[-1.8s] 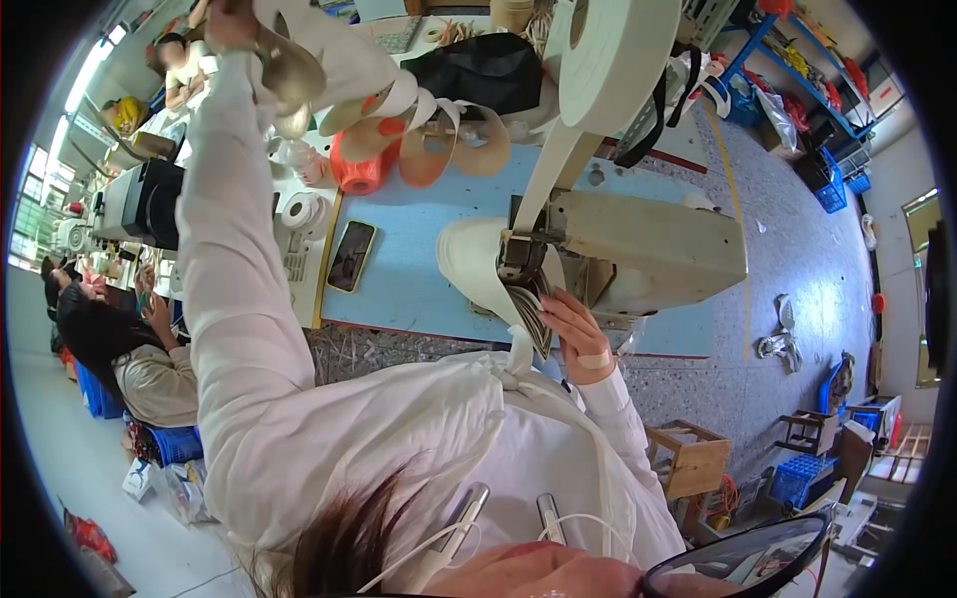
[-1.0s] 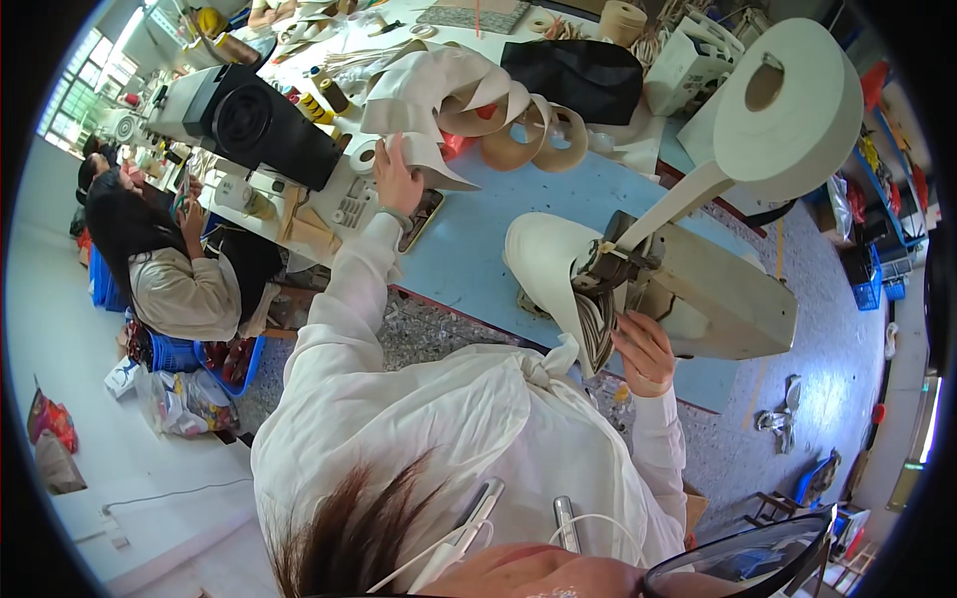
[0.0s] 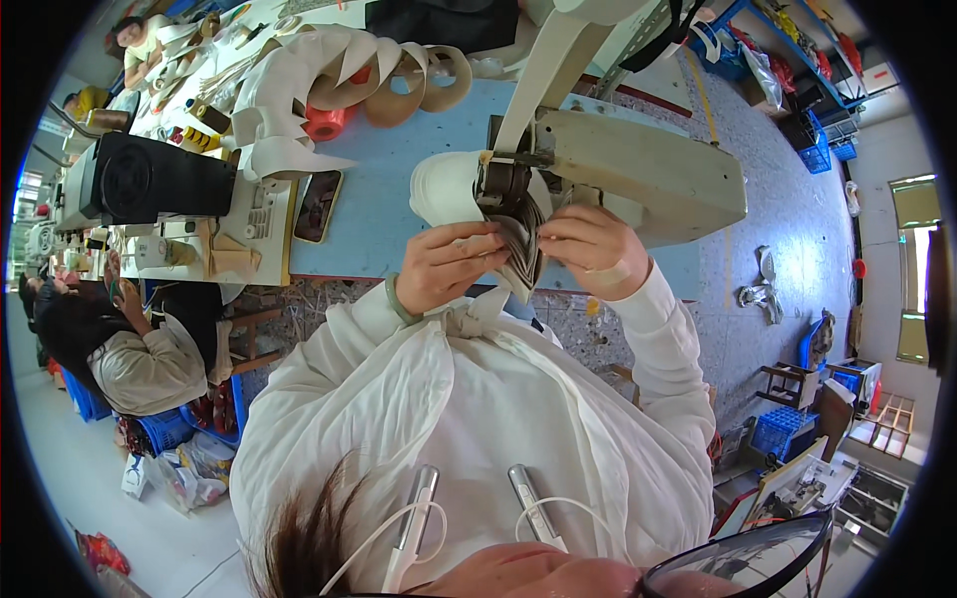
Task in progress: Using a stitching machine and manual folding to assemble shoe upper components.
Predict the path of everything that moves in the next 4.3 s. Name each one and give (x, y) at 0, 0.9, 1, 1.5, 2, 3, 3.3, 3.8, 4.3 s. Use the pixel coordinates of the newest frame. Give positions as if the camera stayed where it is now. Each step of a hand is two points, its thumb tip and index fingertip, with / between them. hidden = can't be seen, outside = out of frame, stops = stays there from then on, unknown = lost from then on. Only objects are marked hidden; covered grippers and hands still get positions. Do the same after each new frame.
nested stack of cream shoe uppers: (467, 206) (507, 247) (507, 247) (507, 247) (468, 219) (498, 256) (498, 256) (462, 217) (500, 267)
cream shoe upper piece: hidden (501, 200) (496, 195) (490, 176) (468, 142) (468, 142) hidden hidden hidden
cream shoe upper piece: hidden hidden hidden hidden hidden (498, 188) (490, 172) (477, 157) (477, 157)
left hand: (485, 266)/(501, 255) (464, 194)/(462, 187) (463, 183)/(461, 182) (464, 142)/(467, 164) (491, 276)/(510, 250) (463, 179)/(461, 179) (467, 142)/(466, 143) (488, 276)/(503, 263) (447, 207)/(444, 203)
right hand: (563, 253)/(549, 246) (538, 204)/(537, 179) (537, 193)/(540, 160) (559, 159)/(558, 139) (546, 256)/(537, 240) (542, 198)/(550, 175) (557, 166)/(561, 143) (537, 262)/(525, 245) (545, 233)/(544, 215)

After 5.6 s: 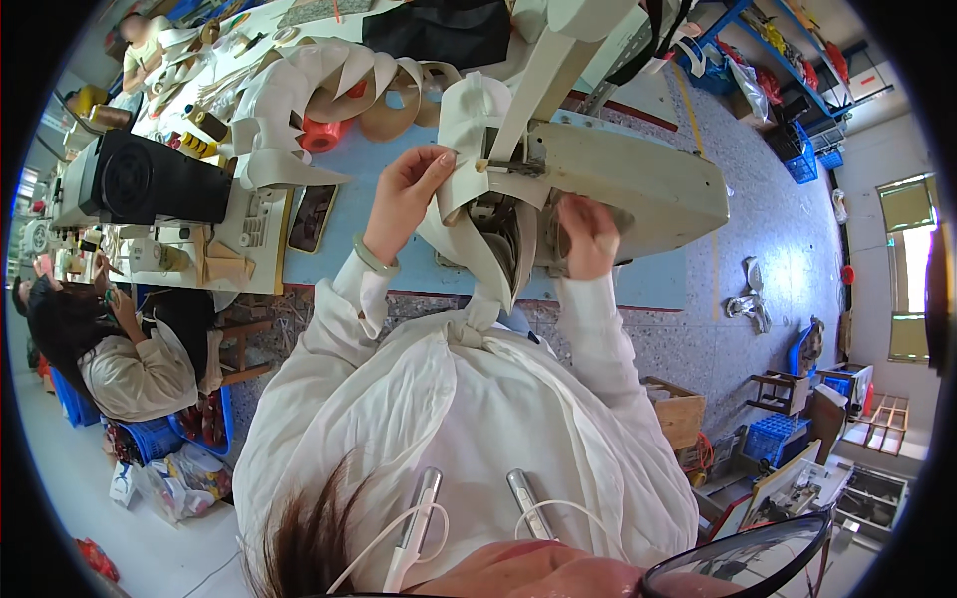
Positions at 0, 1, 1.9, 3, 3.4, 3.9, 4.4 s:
nested stack of cream shoe uppers: (481, 257) (481, 257) (481, 257) (481, 257) (481, 257) (451, 219) (490, 280)
cream shoe upper piece: (471, 185) (453, 159) hidden hidden hidden hidden hidden
cream shoe upper piece: hidden (490, 234) (463, 178) hidden hidden hidden hidden
cream shoe upper piece: hidden hidden hidden (491, 210) (469, 177) (465, 166) hidden
left hand: (449, 165)/(448, 156) (452, 206)/(443, 201) (442, 156)/(437, 140) (458, 184)/(454, 188) (448, 151)/(444, 142) (468, 272)/(482, 262) (448, 210)/(439, 208)
right hand: (559, 215)/(570, 192) (538, 228)/(538, 220) (563, 167)/(562, 150) (537, 203)/(542, 176) (553, 170)/(554, 155) (535, 259)/(521, 248) (541, 233)/(542, 220)

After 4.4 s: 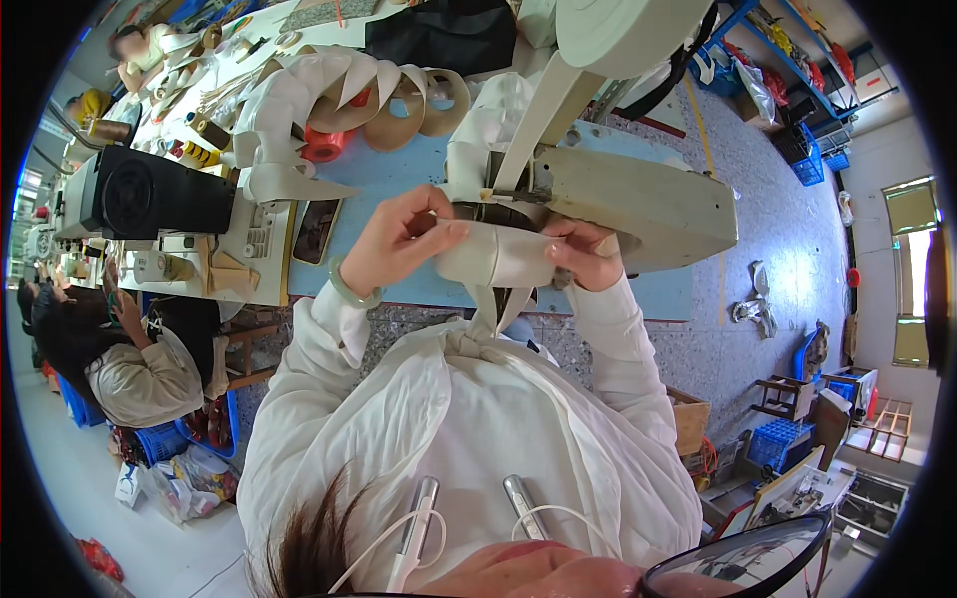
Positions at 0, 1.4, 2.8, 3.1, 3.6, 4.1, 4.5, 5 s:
nested stack of cream shoe uppers: (496, 303) (496, 303) (496, 303) (496, 303) (496, 303) (448, 240) (482, 282) (482, 282)
cream shoe upper piece: (496, 256) (468, 177) hidden hidden hidden hidden hidden hidden
cream shoe upper piece: hidden (493, 253) (468, 179) hidden hidden hidden hidden hidden
cream shoe upper piece: hidden hidden (495, 290) (492, 235) (469, 193) (470, 186) hidden hidden
cream shoe upper piece: hidden hidden hidden hidden hidden hidden (491, 273) (492, 225)
left hand: (453, 233)/(444, 231) (449, 236)/(453, 230) (456, 264)/(462, 255) (456, 209)/(454, 208) (454, 183)/(454, 165) (466, 293)/(476, 273) (449, 263)/(454, 253) (459, 184)/(459, 188)
right hand: (547, 253)/(549, 241) (542, 251)/(545, 228) (543, 272)/(542, 262) (553, 231)/(553, 210) (572, 199)/(574, 180) (517, 281)/(516, 268) (538, 265)/(538, 256) (546, 208)/(551, 188)

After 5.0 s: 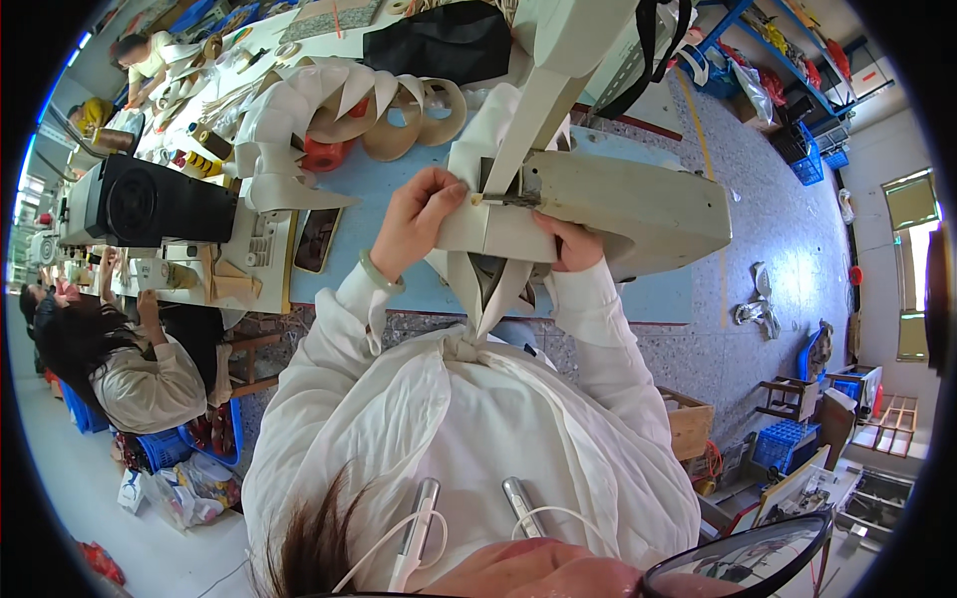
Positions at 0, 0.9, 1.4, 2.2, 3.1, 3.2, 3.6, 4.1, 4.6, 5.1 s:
nested stack of cream shoe uppers: (476, 284) (476, 284) (476, 284) (446, 233) (473, 269) (473, 269) (446, 247) (440, 242) (438, 243) (470, 280)
cream shoe upper piece: (490, 230) (462, 194) hidden hidden hidden hidden hidden hidden hidden hidden
cream shoe upper piece: hidden (496, 269) (493, 242) (465, 191) hidden hidden hidden hidden hidden hidden
left hand: (457, 190)/(458, 194) (448, 247)/(449, 238) (460, 214)/(452, 213) (472, 284)/(481, 268) (452, 177)/(451, 173) (440, 213)/(436, 196) (498, 305)/(516, 278) (483, 296)/(494, 266) (484, 307)/(481, 298) (453, 272)/(449, 252)
right hand: (543, 213)/(548, 193) (552, 264)/(551, 256) (538, 233)/(546, 213) (513, 278)/(512, 264) (569, 189)/(570, 172) (575, 213)/(571, 203) (529, 290)/(521, 273) (522, 288)/(528, 252) (512, 307)/(505, 284) (531, 273)/(565, 245)

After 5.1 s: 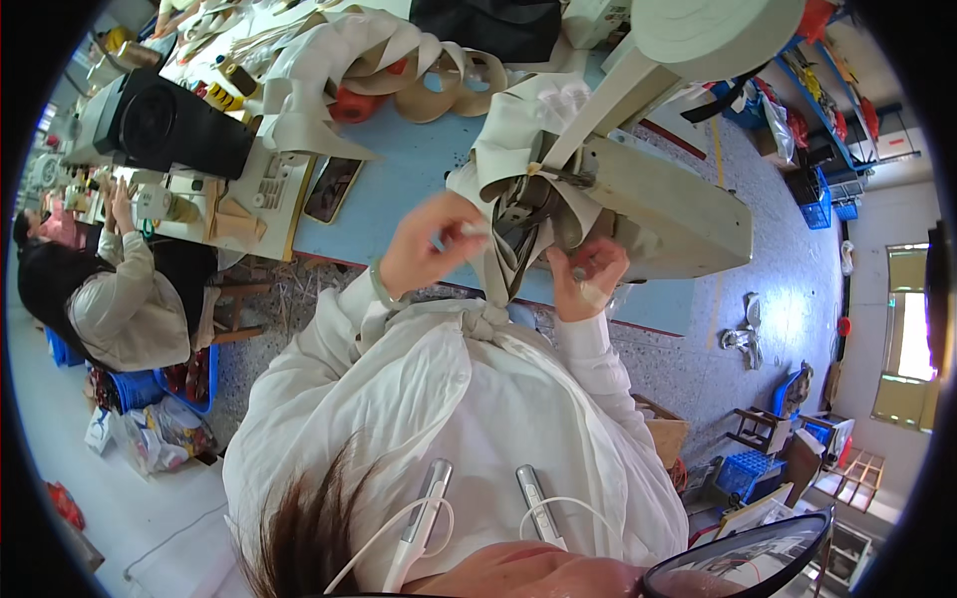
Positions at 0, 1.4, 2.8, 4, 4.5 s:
nested stack of cream shoe uppers: (493, 251) (472, 221) (501, 270) (486, 227) (479, 205)
cream shoe upper piece: hidden hidden (519, 221) (502, 170) (502, 170)
left hand: (477, 241)/(476, 219) (481, 280)/(498, 272) (490, 190)/(486, 186) (482, 284)/(494, 272) (475, 251)/(473, 244)
right hand: (550, 255)/(588, 233) (531, 281)/(531, 273) (568, 226)/(565, 210) (530, 278)/(531, 264) (551, 261)/(549, 250)

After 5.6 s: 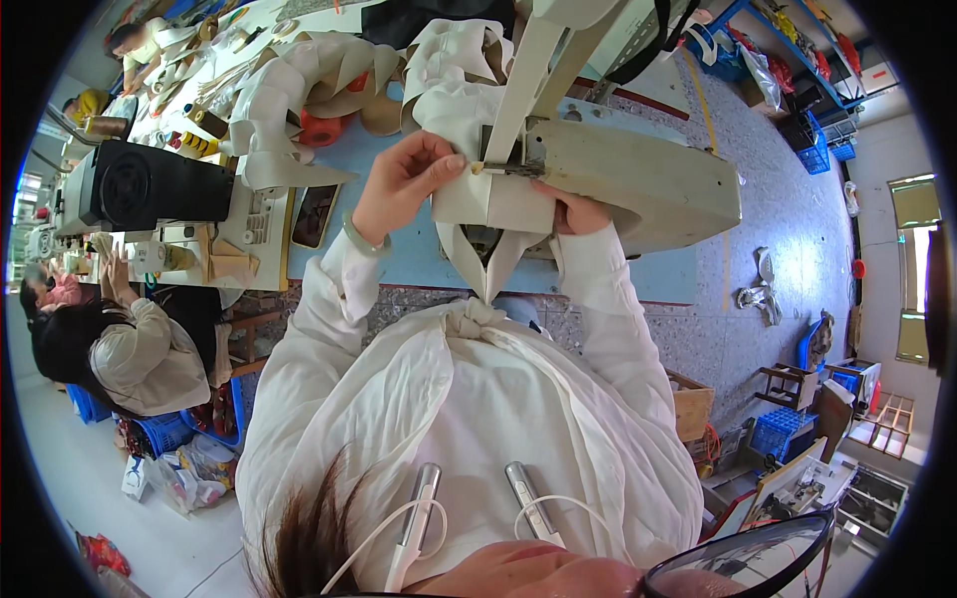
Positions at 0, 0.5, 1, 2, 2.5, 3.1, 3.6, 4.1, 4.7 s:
nested stack of cream shoe uppers: (478, 260) (466, 239) (476, 271) (451, 228) (473, 277) (473, 277) (473, 252) (477, 282) hidden
cream shoe upper piece: (490, 202) (465, 167) hidden hidden hidden hidden hidden hidden hidden
cream shoe upper piece: hidden hidden (490, 215) (464, 168) hidden hidden hidden hidden hidden
cream shoe upper piece: hidden hidden hidden hidden (487, 229) (471, 184) (462, 167) hidden hidden
cream shoe upper piece: hidden hidden hidden hidden hidden hidden hidden (490, 230) (472, 178)
left hand: (455, 161)/(452, 163) (463, 267)/(474, 249) (453, 190)/(452, 188) (470, 273)/(479, 253) (445, 203)/(444, 197) (456, 139)/(456, 142) (468, 271)/(476, 255) (450, 198)/(447, 197) (454, 135)/(458, 139)
right hand: (550, 168)/(552, 153) (518, 251)/(513, 234) (540, 211)/(547, 194) (512, 265)/(506, 250) (539, 227)/(541, 214) (560, 156)/(554, 144) (515, 262)/(504, 244) (544, 235)/(547, 222) (560, 149)/(559, 134)

